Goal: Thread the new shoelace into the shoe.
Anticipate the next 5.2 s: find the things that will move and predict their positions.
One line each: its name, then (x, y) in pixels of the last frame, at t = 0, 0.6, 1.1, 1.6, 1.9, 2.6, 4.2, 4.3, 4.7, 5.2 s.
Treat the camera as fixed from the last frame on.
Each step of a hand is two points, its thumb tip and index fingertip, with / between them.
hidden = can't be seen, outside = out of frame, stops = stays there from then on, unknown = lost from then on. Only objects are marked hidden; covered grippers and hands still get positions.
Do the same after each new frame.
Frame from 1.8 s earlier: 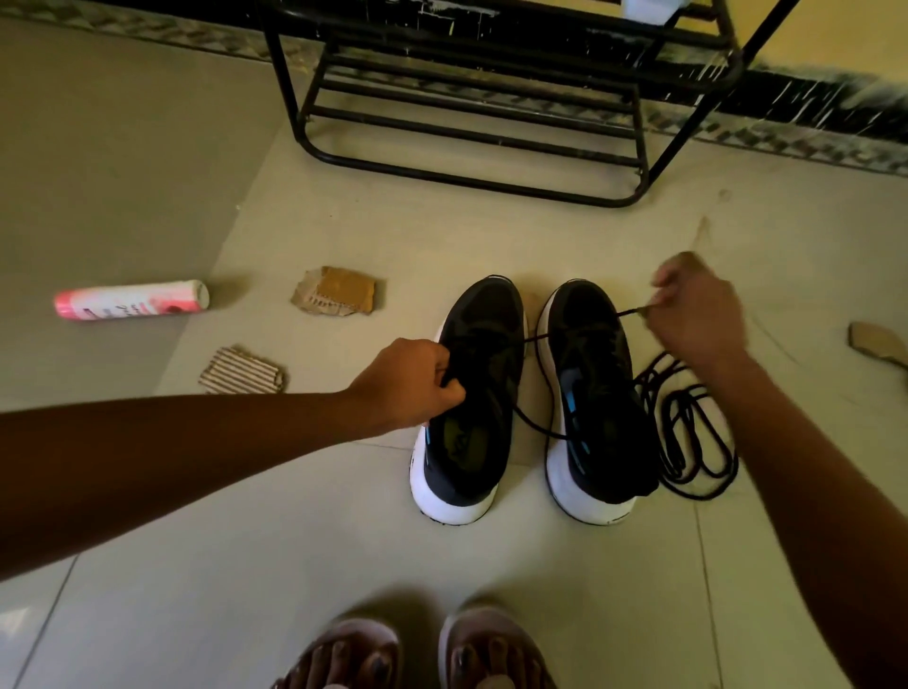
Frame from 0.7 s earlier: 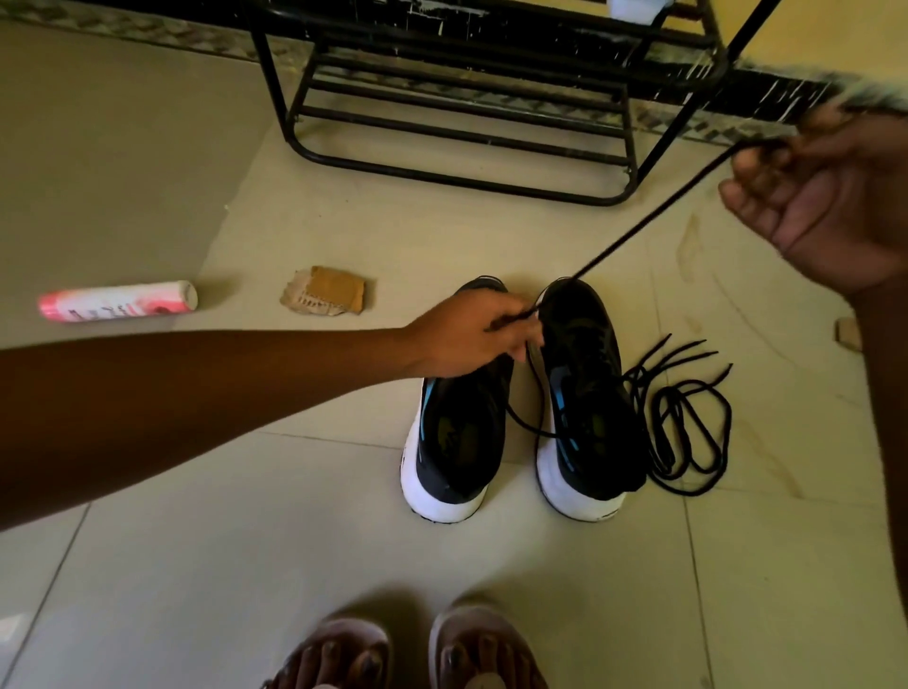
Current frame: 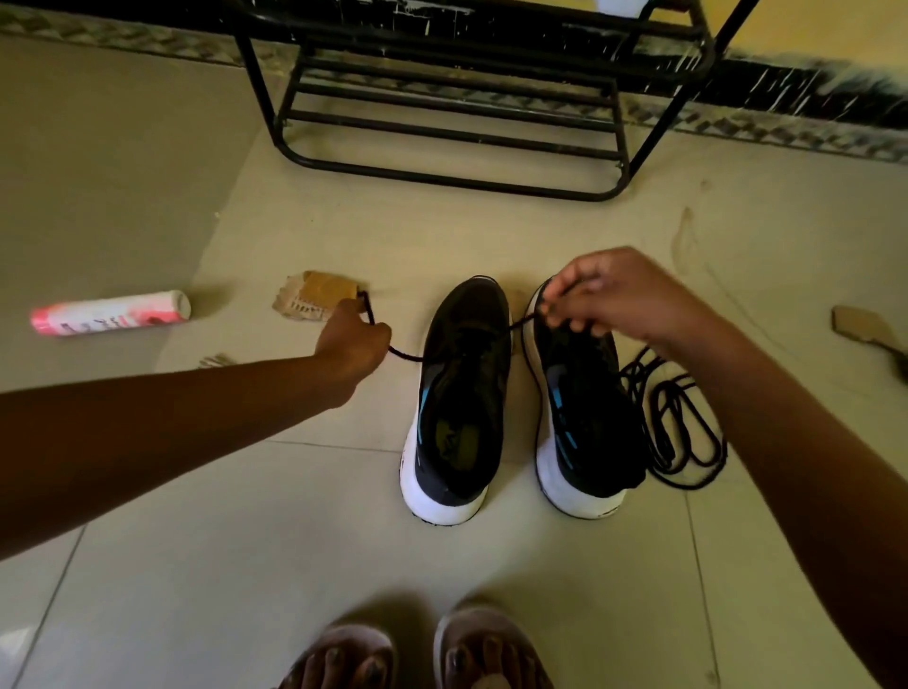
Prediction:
black shoelace: (465, 345) (455, 287) (452, 307) (471, 311) (468, 312) (461, 323) hidden hidden hidden hidden
left hand: (384, 327)/(368, 305) (463, 247)/(469, 257) (433, 270)/(432, 272) (474, 362)/(481, 351) (472, 355)/(468, 378) (473, 363)/(475, 350) unknown
right hand: (544, 310)/(541, 299) (567, 282)/(569, 274) (599, 305)/(597, 317) (494, 358)/(496, 348) (495, 357)/(493, 348) (489, 359)/(509, 343) (486, 392)/(504, 356) stops

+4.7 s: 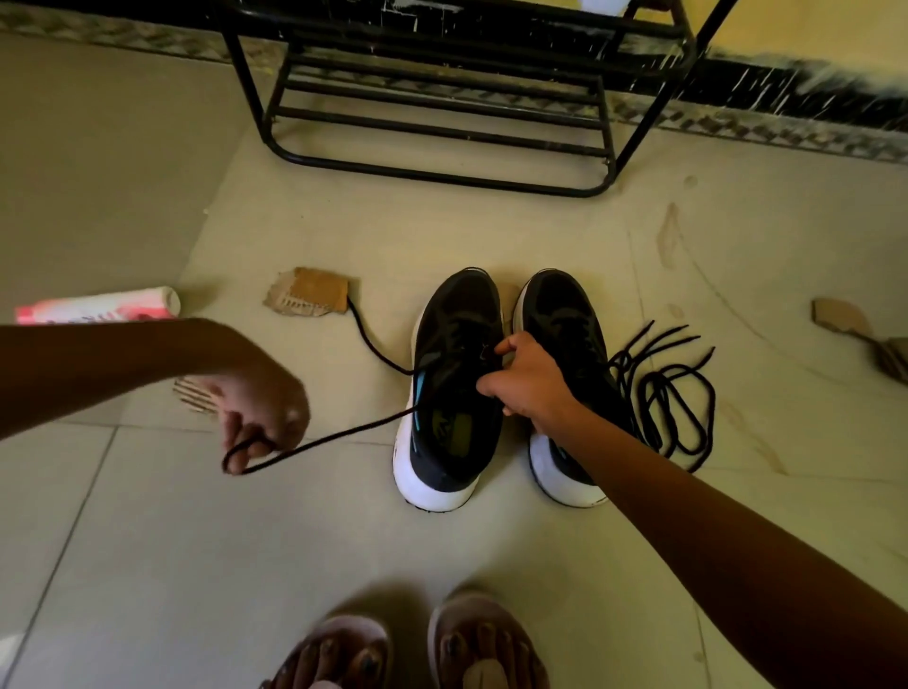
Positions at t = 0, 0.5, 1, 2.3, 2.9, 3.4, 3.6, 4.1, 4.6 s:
black sneaker with white sole: (451, 389) (453, 390) (451, 390) (464, 405) (467, 406) (464, 411) stops
black shoelace: hidden hidden (410, 339) (431, 363) (433, 369) (428, 374) (431, 378) (433, 375) (439, 378)
right hand: (475, 385)/(490, 349) (474, 386)/(489, 350) (454, 370)/(453, 327) (435, 372)/(492, 354) (462, 375)/(482, 385) (424, 406)/(449, 383) (423, 414)/(445, 389) (428, 406)/(443, 382) (429, 408)/(443, 383)

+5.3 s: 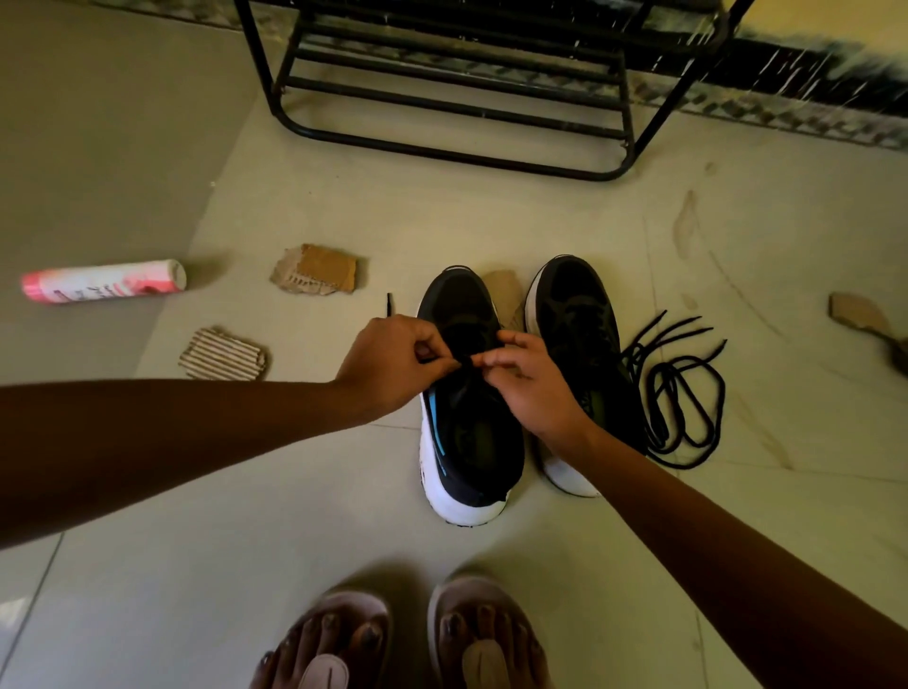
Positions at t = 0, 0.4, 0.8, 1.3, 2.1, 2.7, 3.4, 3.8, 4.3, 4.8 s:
black shoelace: (458, 358) (461, 357) (472, 348) (522, 349) (515, 372) (444, 395) (447, 380) (476, 363) (508, 327) (524, 310)
left hand: (459, 364)/(455, 362) (451, 359)/(459, 356) (478, 394)/(452, 389) (465, 391)/(439, 404) (502, 395)/(489, 382) (421, 322)/(454, 354) (419, 324)/(444, 355) (420, 309)/(448, 344) (478, 403)/(498, 393) (529, 285)/(536, 290)
right hand: (485, 369)/(469, 364) (474, 369)/(471, 359) (502, 342)/(491, 343) (734, 255)/(759, 256) (562, 372)/(554, 395) (460, 398)/(459, 421) (462, 374)/(467, 390) (528, 311)/(523, 332) (596, 246)/(587, 263) (552, 266)/(547, 269)

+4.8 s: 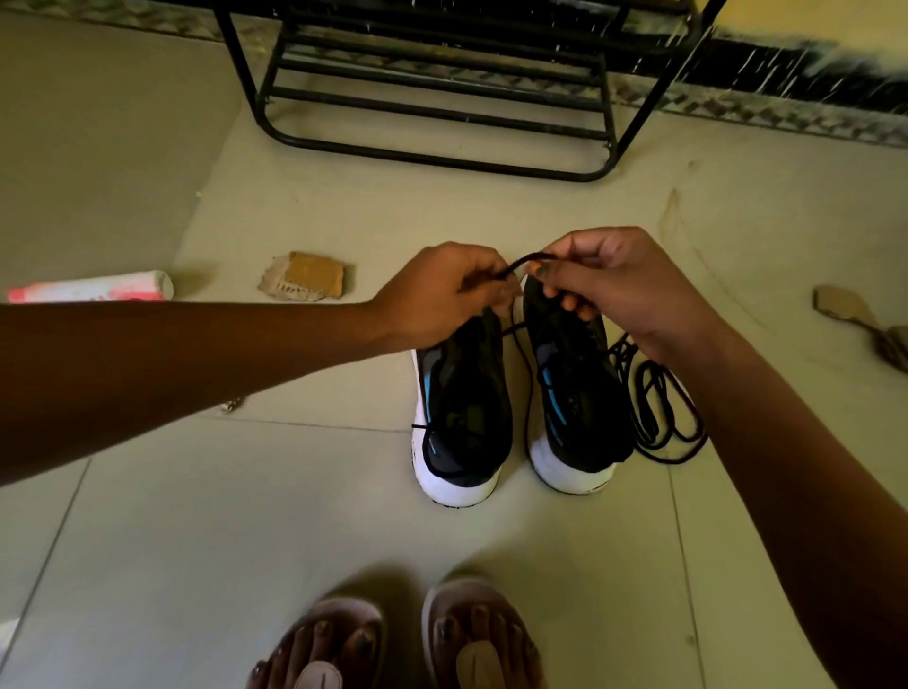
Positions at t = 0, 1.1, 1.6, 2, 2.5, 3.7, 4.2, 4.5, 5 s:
black shoelace: (506, 310) (482, 326) (479, 335) (464, 331) (460, 333) (428, 367) (450, 375) (469, 367) (475, 323)
left hand: (511, 286)/(518, 290) (477, 373)/(473, 339) (475, 364)/(473, 347) (473, 355)/(476, 349) (474, 355)/(476, 348) (342, 352)/(339, 353) (478, 358)/(470, 358) (447, 368)/(443, 347) (450, 354)/(443, 349)
right hand: (532, 266)/(527, 269) (492, 340)/(500, 326) (489, 341)/(509, 331) (479, 339)/(485, 336) (476, 346)/(481, 352) (477, 394)/(495, 351) (470, 352)/(457, 355) (491, 324)/(475, 310) (526, 275)/(528, 244)

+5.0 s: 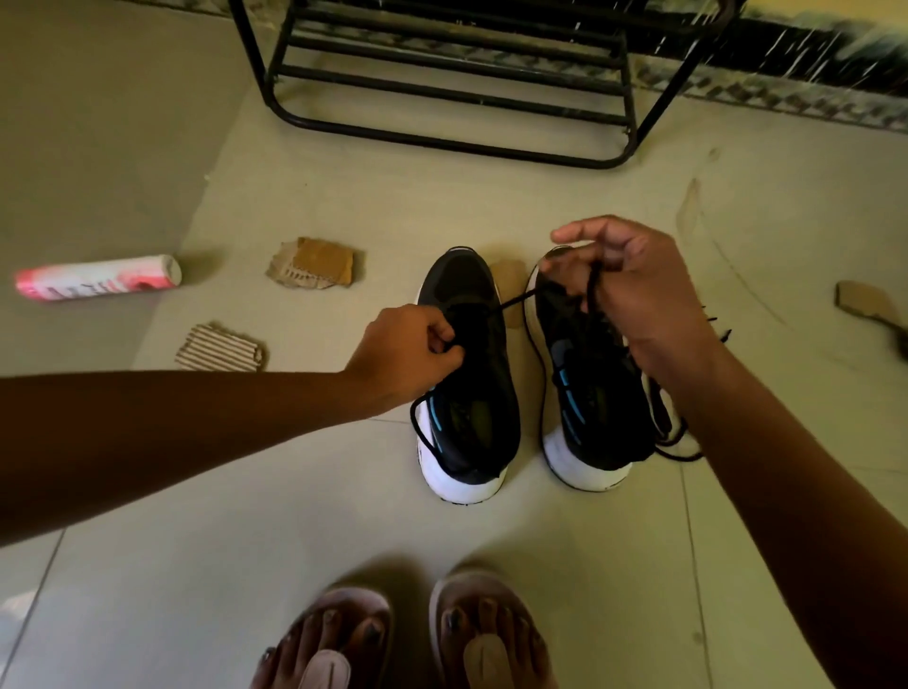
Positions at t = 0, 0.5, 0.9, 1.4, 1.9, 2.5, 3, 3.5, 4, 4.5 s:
black sneaker with white sole: (465, 375) (466, 376) (462, 380) (464, 376) (473, 384) (472, 390) (448, 348) (463, 382) stops
black shoelace: (490, 315) (480, 360) (472, 363) (478, 353) (496, 351) (482, 366) (468, 330) (470, 356) (474, 340) (459, 353)
left hand: (462, 346)/(455, 340) (464, 351)/(453, 347) (447, 348)/(449, 349) (449, 350)/(451, 354) (464, 384)/(467, 359) (460, 405)/(471, 378) (454, 323)/(445, 309) (450, 346)/(449, 346) (440, 345)/(443, 342) (447, 344)/(453, 345)
right hand: (544, 267)/(547, 234) (499, 386)/(495, 364) (482, 430)/(482, 399) (510, 354)/(511, 362) (540, 339)/(523, 326) (487, 381)/(494, 344) (490, 345)/(489, 324) (488, 369)/(492, 346) (514, 308)/(518, 280) (470, 352)/(467, 337)

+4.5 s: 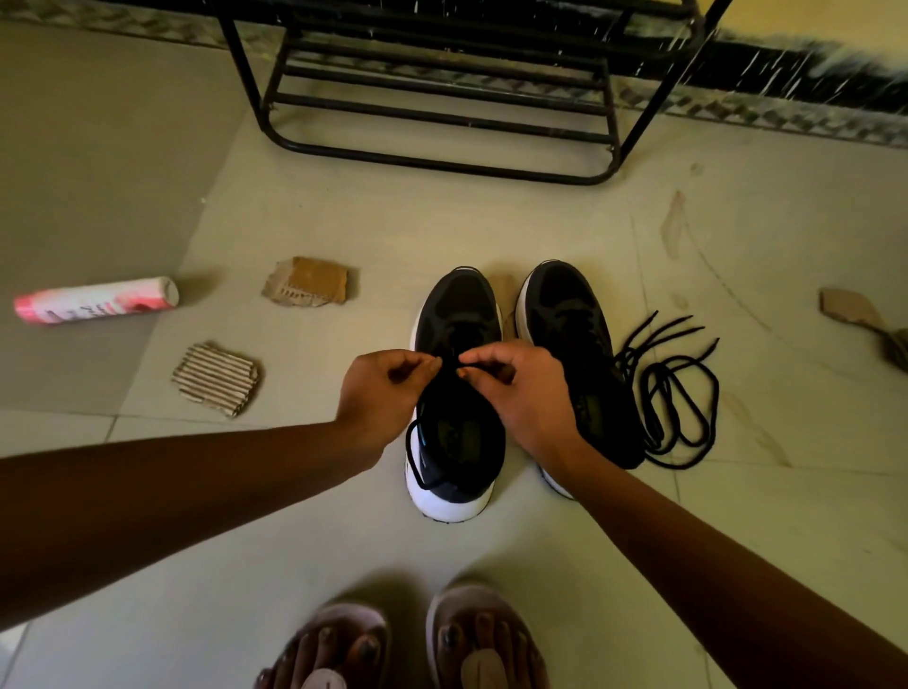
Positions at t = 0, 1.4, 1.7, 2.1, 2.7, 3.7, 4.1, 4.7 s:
black shoelace: (451, 367) (447, 371) (450, 372) (433, 362) (425, 376) (423, 388) (427, 391) (467, 341)
left hand: (439, 358)/(445, 359) (435, 369)/(447, 360) (440, 366)/(449, 364) (370, 325)/(385, 325) (346, 356)/(352, 367) (437, 356)/(441, 363) (436, 358)/(439, 366) (486, 324)/(508, 294)
right hand: (461, 365)/(458, 350) (452, 367)/(461, 361) (458, 373)/(467, 360) (477, 406)/(492, 351) (490, 403)/(496, 360) (455, 430)/(451, 409) (456, 409)/(459, 398) (512, 255)/(506, 242)

